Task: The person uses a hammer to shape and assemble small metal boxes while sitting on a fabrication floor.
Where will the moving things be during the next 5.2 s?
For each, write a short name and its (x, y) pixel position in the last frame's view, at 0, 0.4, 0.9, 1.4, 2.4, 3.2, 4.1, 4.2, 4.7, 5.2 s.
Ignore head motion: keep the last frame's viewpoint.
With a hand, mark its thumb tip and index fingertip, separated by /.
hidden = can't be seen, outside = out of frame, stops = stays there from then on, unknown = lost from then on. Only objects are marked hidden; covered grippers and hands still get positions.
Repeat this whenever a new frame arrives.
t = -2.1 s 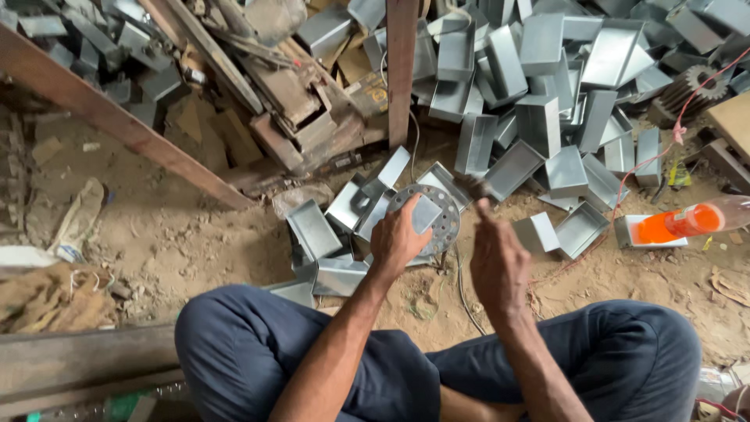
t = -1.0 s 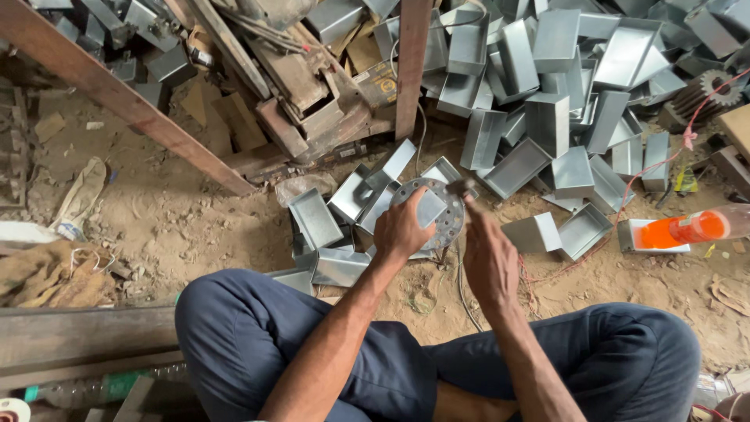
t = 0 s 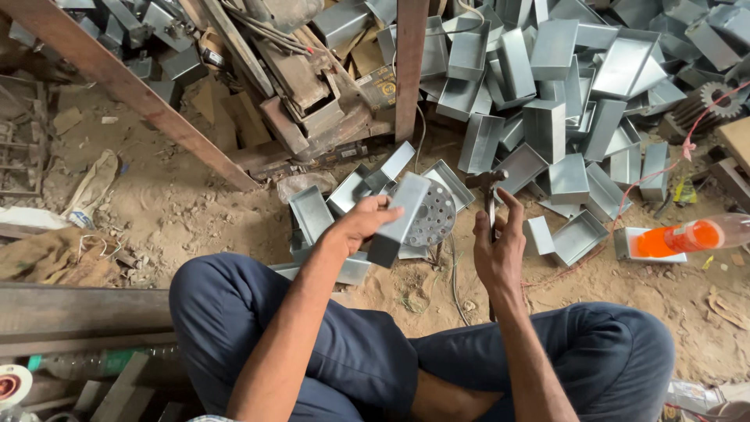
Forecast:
ball-peen hammer: (490, 209) (475, 209) (495, 193) (509, 193) (494, 211) (501, 226) (428, 231) (424, 238) (431, 221) (435, 228)
small open sheet-metal box: (398, 219) (384, 189) (387, 190) (387, 191) (411, 186) (429, 218) (387, 205) stops
left hand: (402, 215)/(401, 213) (398, 192)/(391, 180) (407, 198)/(394, 195) (408, 196)/(395, 198) (406, 184)/(409, 178) (416, 210)/(405, 196) (368, 210)/(363, 209) (369, 208)/(365, 208) (370, 209)/(362, 202) (370, 208)/(364, 202)
right hand: (482, 212)/(501, 189) (473, 224)/(473, 224) (487, 206)/(483, 198) (497, 206)/(494, 208) (459, 212)/(475, 215) (464, 215)/(488, 227) (426, 236)/(438, 243) (423, 241)/(432, 249) (431, 229)/(442, 234) (434, 235)/(442, 245)

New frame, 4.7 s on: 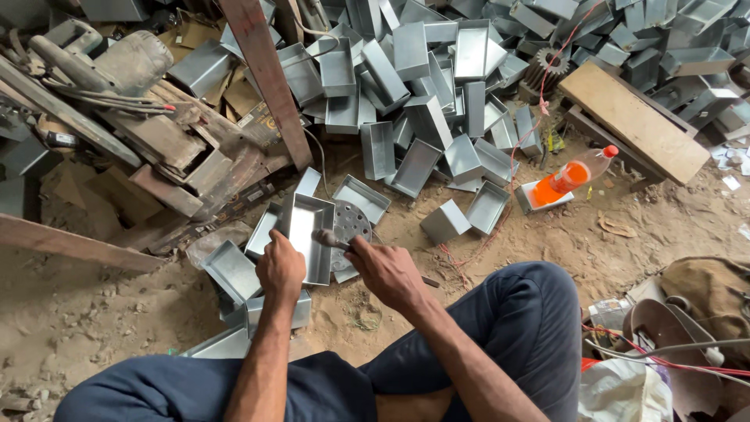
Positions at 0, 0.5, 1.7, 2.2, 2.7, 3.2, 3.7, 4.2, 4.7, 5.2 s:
ball-peen hammer: (347, 247) (355, 251) (357, 265) (380, 225) (363, 236) (341, 251) (365, 225) (401, 214) (391, 214) (363, 196)
small open sheet-metal box: (308, 239) (310, 242) (327, 239) (328, 239) (309, 234) (314, 228) stops
left hand: (288, 249)/(279, 244) (288, 248)/(281, 244) (304, 250)/(283, 229) (312, 244)/(308, 219) (337, 255)/(281, 211) stops
right hand: (348, 255)/(362, 257) (355, 259)/(366, 265) (349, 278)/(365, 273) (352, 250)/(374, 244) (364, 248)/(369, 222) (351, 265)/(348, 260) (377, 244)/(380, 240) (401, 238)/(411, 226) (389, 237)/(396, 225) (365, 214)/(368, 199)

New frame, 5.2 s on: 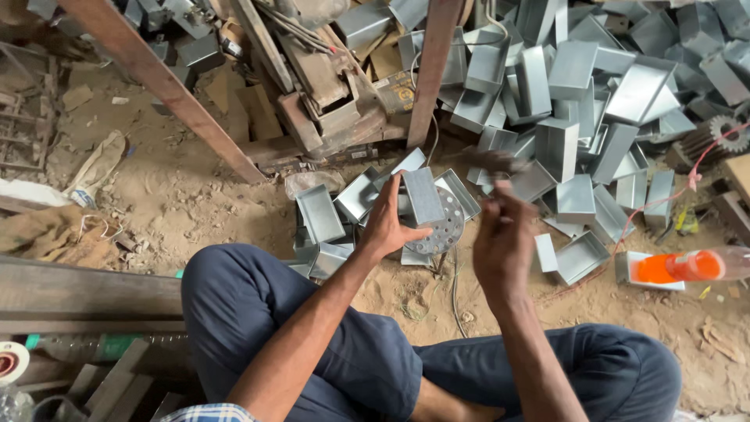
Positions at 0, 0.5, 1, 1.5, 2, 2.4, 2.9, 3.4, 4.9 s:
ball-peen hammer: (497, 182) (472, 184) (532, 172) (506, 208) (469, 204) (445, 200) (445, 181) (425, 190) (506, 243)
small open sheet-metal box: (420, 197) (419, 199) (422, 200) (424, 197) (396, 237) (399, 240) (403, 237) (404, 238) (410, 186)
left hand: (430, 231)/(397, 170) (434, 233)/(398, 172) (433, 236)/(396, 172) (435, 234)/(397, 166) (404, 210)/(397, 211) (404, 213)/(402, 211) (408, 212)/(408, 210) (411, 213)/(409, 215) (424, 225)/(384, 156)
right hand: (492, 199)/(500, 186) (468, 197)/(481, 181) (528, 188)/(541, 180) (503, 222)/(509, 209) (470, 222)/(469, 211) (449, 216)/(447, 206) (443, 204)/(443, 202) (432, 200)/(433, 191) (506, 242)/(514, 229)

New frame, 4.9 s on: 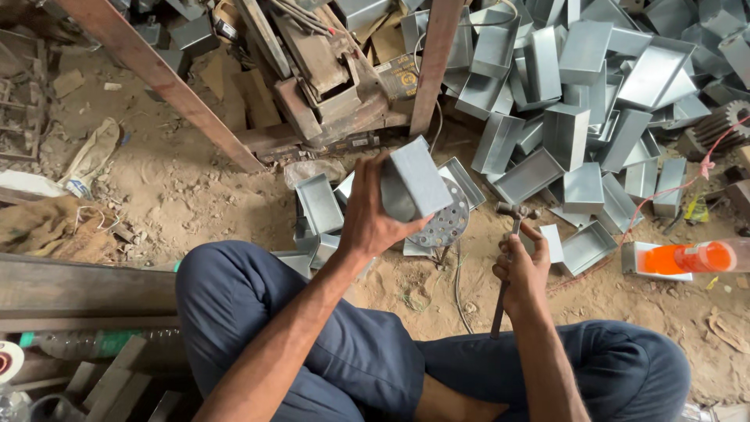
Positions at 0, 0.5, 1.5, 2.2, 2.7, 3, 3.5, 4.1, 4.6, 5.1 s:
ball-peen hammer: (513, 239) (496, 251) (454, 224) (456, 203) (451, 200) (445, 209) (476, 211) (472, 214) (464, 227) (474, 230)
small open sheet-metal box: (415, 182) (411, 242) (403, 247) (409, 240) (409, 246) (407, 246) (410, 242) (396, 230) (418, 181) (429, 186)
left hand: (429, 222)/(388, 151) (427, 221)/(413, 204) (420, 225)/(415, 217) (423, 221)/(422, 220) (425, 225)/(424, 226) (424, 224)/(422, 220) (424, 223)/(421, 217) (415, 211)/(410, 215) (430, 214)/(395, 157) (432, 218)/(406, 153)
right hand: (513, 238)/(522, 224) (508, 239)/(488, 233) (460, 227)/(464, 238) (452, 212)/(456, 215) (456, 208)/(462, 212) (450, 215)/(456, 225) (474, 229)/(481, 241) (476, 230)/(479, 230) (465, 238)/(469, 242) (473, 236)/(475, 252)

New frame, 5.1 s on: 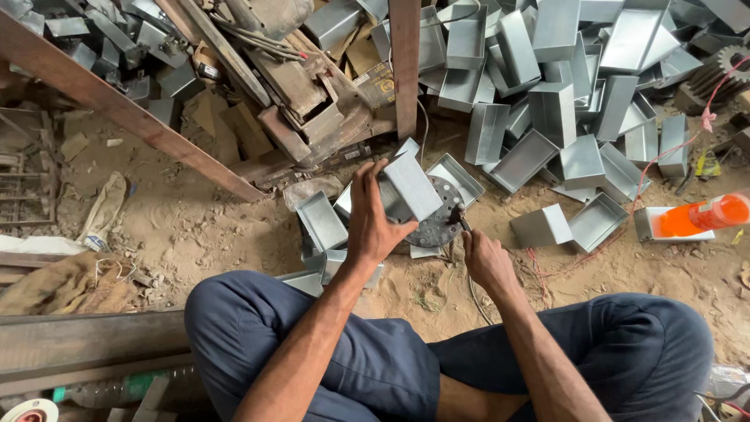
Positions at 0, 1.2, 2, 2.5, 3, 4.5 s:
ball-peen hammer: (465, 225) (466, 229) (457, 230) (435, 220) (440, 215) (437, 213)
small open sheet-metal box: (409, 190) (398, 194) (396, 249) stops
left hand: (419, 221)/(381, 162) (418, 205)/(370, 164) (404, 224)/(401, 227) (411, 228)/(393, 228) (404, 225)/(389, 229) (404, 223)/(398, 238)
right hand: (465, 231)/(471, 247) (464, 233)/(471, 248) (462, 241)/(453, 212) (451, 233)/(441, 213) (448, 234)/(439, 212) (447, 234)/(426, 197)

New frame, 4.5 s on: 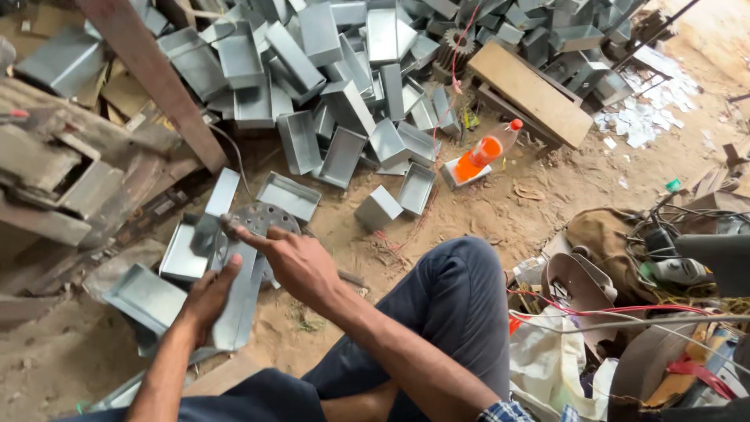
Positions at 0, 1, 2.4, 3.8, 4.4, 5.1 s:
ball-peen hammer: (258, 239) (287, 225) (293, 234) (306, 225) (308, 239) (308, 238)
small open sheet-metal box: (238, 287) (218, 228) (241, 241) (244, 241) stops
left hand: (237, 259)/(243, 276) (250, 252)/(166, 215) (272, 266)/(197, 222) (271, 274)/(208, 227) (272, 280)/(210, 228) (271, 280)/(208, 228)
right hand: (277, 254)/(239, 228) (300, 243)/(283, 216) (299, 243)/(284, 217) (315, 232)/(317, 200) (307, 248)/(312, 243) (307, 248)/(317, 246)

